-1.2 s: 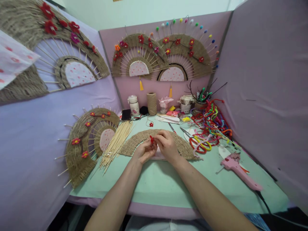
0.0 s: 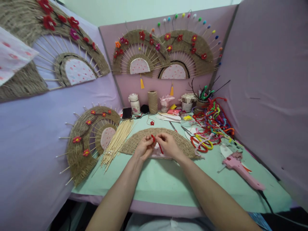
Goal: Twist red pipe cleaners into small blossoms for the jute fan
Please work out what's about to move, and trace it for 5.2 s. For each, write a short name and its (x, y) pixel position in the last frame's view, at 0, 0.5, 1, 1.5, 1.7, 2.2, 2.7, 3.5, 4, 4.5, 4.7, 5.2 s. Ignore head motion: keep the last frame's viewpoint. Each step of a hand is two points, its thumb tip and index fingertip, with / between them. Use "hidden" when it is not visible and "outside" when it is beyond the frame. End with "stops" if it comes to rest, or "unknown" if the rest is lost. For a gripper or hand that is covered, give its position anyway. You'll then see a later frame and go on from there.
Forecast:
red pipe cleaner blossom: (154, 139) (153, 139) (152, 138) (155, 143) (148, 136) (153, 138) (155, 142) (155, 136) (156, 138) (157, 138) (156, 138) (155, 139)
left hand: (154, 139)/(148, 138) (152, 137)/(145, 138) (154, 140)/(149, 138) (155, 141)/(148, 140) (149, 135)/(144, 136) (154, 139)/(150, 138) (156, 140)/(149, 138) (154, 137)/(155, 134) (155, 138)/(155, 137) (156, 137)/(156, 137) (156, 137)/(155, 136) (156, 141)/(157, 141)
right hand: (156, 137)/(156, 141) (157, 135)/(155, 139) (156, 139)/(152, 139) (155, 143)/(159, 146) (156, 137)/(157, 139) (155, 138)/(154, 139) (156, 141)/(156, 144) (158, 135)/(156, 135) (158, 137)/(157, 139) (160, 135)/(157, 137) (159, 136)/(157, 137) (159, 140)/(158, 142)

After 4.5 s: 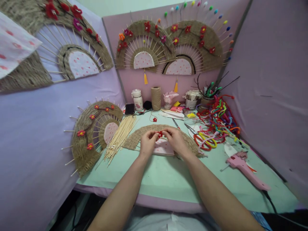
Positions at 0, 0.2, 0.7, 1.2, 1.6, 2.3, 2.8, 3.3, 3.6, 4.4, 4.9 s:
red pipe cleaner blossom: (160, 134) (159, 134) (158, 136) (159, 138) (158, 135) (158, 135) (161, 136) (162, 135) (161, 136) (162, 139) (164, 142)
left hand: (158, 133)/(158, 134) (159, 133)/(158, 132) (158, 137)/(159, 137) (160, 136)/(159, 136) (159, 134)/(156, 131) (158, 134)/(155, 132) (160, 137)/(158, 133) (162, 137)/(164, 134) (163, 137)/(164, 135) (162, 139)/(164, 144) (164, 143)/(163, 147)
right hand: (163, 132)/(160, 133) (162, 132)/(160, 133) (161, 137)/(161, 139) (161, 136)/(160, 138) (162, 133)/(160, 136) (161, 136)/(160, 139) (161, 138)/(165, 142) (164, 137)/(168, 138) (163, 137)/(167, 139) (164, 136)/(165, 139) (164, 137)/(164, 140)

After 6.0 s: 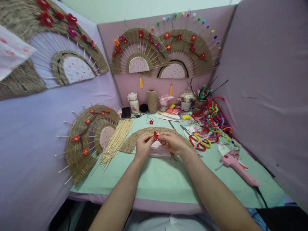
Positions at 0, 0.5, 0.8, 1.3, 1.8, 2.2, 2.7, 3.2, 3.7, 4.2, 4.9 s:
left hand: (155, 137)/(157, 137) (155, 136)/(157, 135) (153, 135)/(155, 134) (154, 137)/(158, 138) (155, 139)/(159, 140) (155, 137)/(157, 132) (155, 135)/(155, 134) (154, 135)/(153, 133) (155, 136)/(155, 135) (155, 136)/(156, 136) (152, 133)/(152, 134)
right hand: (158, 137)/(160, 138) (157, 136)/(160, 138) (159, 132)/(157, 135) (159, 136)/(160, 140) (160, 137)/(162, 140) (160, 133)/(161, 136) (159, 134)/(158, 136) (157, 135)/(156, 136) (157, 136)/(156, 137) (157, 136)/(156, 139) (154, 140)/(150, 138)

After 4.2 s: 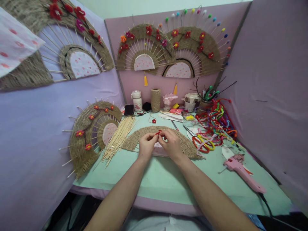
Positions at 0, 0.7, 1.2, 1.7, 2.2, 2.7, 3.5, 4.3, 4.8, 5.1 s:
right hand: (160, 135)/(159, 138) (157, 139)/(153, 136) (160, 135)/(160, 135) (159, 136)/(158, 137) (161, 135)/(160, 136) (160, 135)/(160, 135) (160, 135)/(158, 136) (161, 134)/(159, 136) (161, 135)/(160, 134) (163, 134)/(162, 136)

